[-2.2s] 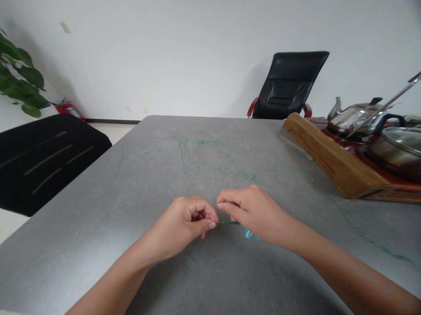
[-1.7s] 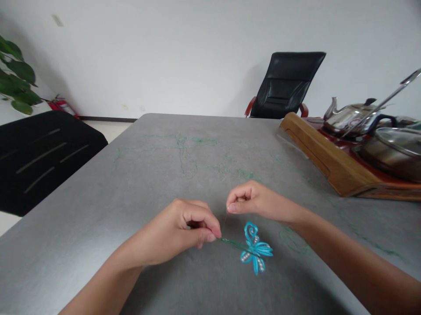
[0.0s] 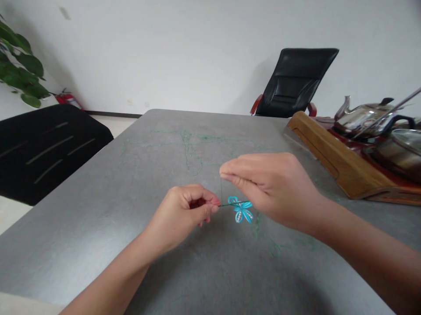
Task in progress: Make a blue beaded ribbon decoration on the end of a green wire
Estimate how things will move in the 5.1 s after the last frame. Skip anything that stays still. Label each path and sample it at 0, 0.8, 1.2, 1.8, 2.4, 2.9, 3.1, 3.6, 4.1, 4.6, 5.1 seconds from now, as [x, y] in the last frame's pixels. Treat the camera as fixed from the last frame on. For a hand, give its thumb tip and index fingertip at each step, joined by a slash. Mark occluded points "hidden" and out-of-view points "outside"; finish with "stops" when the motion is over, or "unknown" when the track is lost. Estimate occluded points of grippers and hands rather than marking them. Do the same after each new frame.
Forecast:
blue beaded ribbon decoration on green wire stem: [238, 208] [244, 213] [245, 216] [243, 194] [247, 194] [244, 192] [247, 189] [243, 186] [233, 183] [243, 213] [251, 228]
thin green wrapping thread: [222, 189] [223, 198] [221, 209] [243, 212] [243, 212] [243, 212] [243, 212] [265, 225] [219, 205] [232, 197] [226, 208]
left hand: [218, 207]/[218, 212] [216, 208]/[216, 213] [212, 198]/[215, 199] [212, 195]/[213, 195] [214, 203]/[217, 208] [217, 208]/[220, 214] [217, 207]/[221, 211] [214, 196]/[215, 195] [210, 194]/[212, 195] [216, 210]/[221, 218] [217, 216]/[222, 224]
right hand: [227, 176]/[229, 188] [224, 187]/[225, 195] [222, 217]/[226, 227] [250, 200]/[246, 178] [251, 196]/[242, 191] [253, 198]/[241, 205] [250, 196]/[240, 199] [214, 221]/[212, 200] [235, 223]/[224, 222] [243, 181]/[238, 188] [230, 189]/[232, 194]

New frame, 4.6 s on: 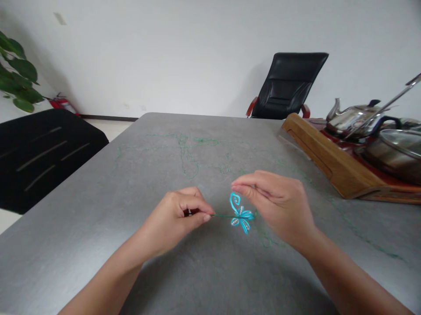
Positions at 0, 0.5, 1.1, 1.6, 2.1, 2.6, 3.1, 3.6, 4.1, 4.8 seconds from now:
blue beaded ribbon decoration on green wire stem: [237, 216] [244, 232] [233, 193] [224, 193] [233, 222] [233, 234] [246, 243] [239, 223] [237, 200] [243, 189]
thin green wrapping thread: [225, 201] [220, 212] [212, 206] [220, 213] [219, 201] [216, 209] [221, 212] [216, 206] [237, 222] [237, 222]
left hand: [210, 214]/[215, 223] [211, 221]/[216, 229] [198, 195]/[200, 195] [200, 197]/[207, 200] [208, 213]/[216, 223] [212, 219]/[216, 231] [215, 223]/[221, 229] [204, 200]/[210, 200] [204, 195]/[207, 195] [214, 208]/[215, 210]
right hand: [236, 185]/[231, 191] [224, 193]/[227, 197] [221, 215]/[222, 220] [238, 225]/[234, 239] [223, 182]/[223, 191] [214, 190]/[214, 202] [218, 195]/[224, 200] [221, 211]/[222, 216] [233, 211]/[237, 193] [235, 194]/[245, 170]

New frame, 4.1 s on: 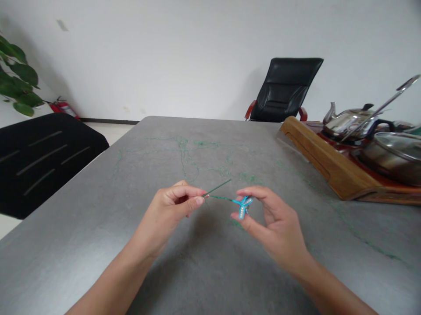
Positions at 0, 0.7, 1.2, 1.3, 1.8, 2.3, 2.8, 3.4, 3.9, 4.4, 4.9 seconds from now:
blue beaded ribbon decoration on green wire stem: [237, 203] [243, 192] [241, 193] [241, 193] [242, 193] [242, 194] [242, 194] [242, 195] [243, 197] [242, 198] [238, 191]
left hand: [205, 198]/[208, 198] [215, 211]/[215, 212] [216, 213]/[217, 213] [217, 213]/[217, 214] [218, 214]/[219, 215] [219, 213]/[220, 215] [219, 213]/[221, 217] [220, 214]/[223, 217] [219, 214]/[223, 219] [221, 212]/[221, 221] [215, 206]/[215, 216]
right hand: [234, 214]/[237, 196] [235, 197]/[245, 173] [234, 196]/[241, 180] [234, 197]/[241, 181] [234, 197]/[237, 183] [234, 197]/[238, 191] [232, 198]/[239, 193] [231, 199]/[238, 194] [233, 199]/[238, 198] [231, 201]/[236, 201] [231, 201]/[236, 178]

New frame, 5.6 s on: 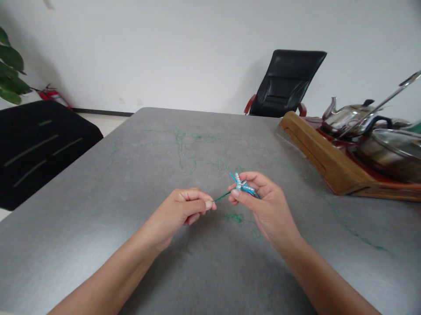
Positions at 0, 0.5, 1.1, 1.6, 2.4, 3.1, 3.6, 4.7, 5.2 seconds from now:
blue beaded ribbon decoration on green wire stem: [237, 187] [238, 186] [233, 178] [236, 182] [237, 181] [226, 172] [249, 226] [218, 160] [217, 155]
thin green wrapping thread: [236, 218] [236, 218] [236, 218] [236, 218] [229, 217] [210, 204] [224, 216] [208, 201] [204, 203]
left hand: [212, 204]/[216, 212] [213, 202]/[217, 211] [210, 199]/[212, 205] [213, 202]/[214, 207] [216, 202]/[219, 211] [208, 193]/[211, 199] [219, 222]/[222, 231] [197, 180]/[200, 189] [197, 180]/[203, 184]
right hand: [232, 191]/[237, 181] [231, 190]/[236, 183] [230, 192]/[239, 163] [219, 194]/[219, 193] [220, 194]/[220, 198] [212, 214]/[209, 219] [234, 207]/[238, 218] [219, 213]/[220, 228] [222, 222]/[212, 234]

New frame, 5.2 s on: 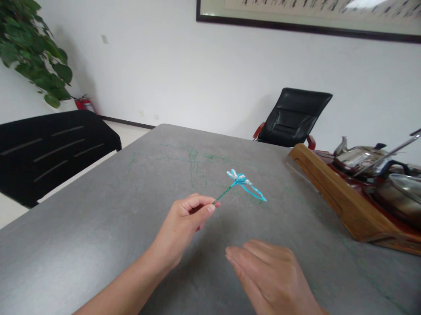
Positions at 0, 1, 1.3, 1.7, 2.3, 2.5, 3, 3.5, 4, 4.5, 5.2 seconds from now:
blue beaded ribbon decoration on green wire stem: [237, 182] [245, 233] [270, 263] [279, 279] [266, 230] [257, 212] [256, 213] [252, 217] [248, 240] [265, 255] [257, 227]
thin green wrapping thread: [222, 230] [240, 232] [240, 236] [238, 235] [235, 236] [231, 238] [228, 245] [220, 246] [229, 231] [233, 222] [258, 277]
left hand: [217, 205]/[220, 208] [228, 235]/[232, 246] [231, 249]/[236, 262] [233, 260]/[237, 272] [228, 235]/[229, 246] [224, 226]/[225, 235] [224, 226]/[225, 234] [218, 224]/[223, 233] [214, 227]/[216, 240] [222, 234]/[227, 244] [213, 216]/[224, 221]
right hand: [240, 255]/[229, 266] [267, 234]/[260, 248] [255, 221]/[256, 238] [240, 212]/[242, 219] [234, 232]/[239, 240] [238, 249]/[243, 264] [250, 282]/[241, 299] [243, 277]/[223, 277] [254, 232]/[250, 247] [237, 204]/[239, 212] [272, 229]/[277, 241]

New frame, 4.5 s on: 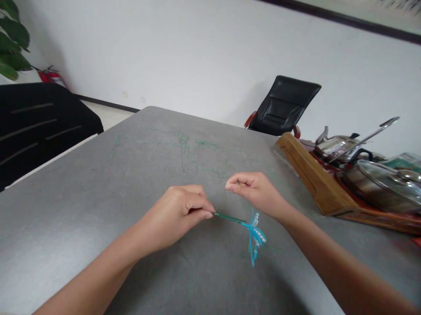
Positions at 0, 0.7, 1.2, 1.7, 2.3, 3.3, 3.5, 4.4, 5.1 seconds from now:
blue beaded ribbon decoration on green wire stem: [249, 227] [244, 204] [237, 184] [236, 183] [219, 203] [245, 239] [248, 245] [241, 191] [219, 203]
thin green wrapping thread: [222, 201] [243, 246] [290, 233] [211, 202] [216, 205] [221, 215] [223, 215] [211, 212] [221, 204]
left hand: [211, 212]/[215, 221] [203, 196]/[214, 200] [208, 196]/[210, 197] [207, 198]/[213, 197] [205, 204]/[208, 210] [210, 217]/[215, 226] [212, 221]/[217, 231] [205, 195]/[208, 199] [203, 202]/[208, 207]
right hand: [226, 186]/[228, 193] [257, 207]/[260, 217] [226, 215]/[223, 195] [225, 213]/[212, 215] [238, 208]/[232, 226] [231, 208]/[233, 220] [230, 203]/[230, 210] [217, 227]/[217, 243] [238, 207]/[229, 217]

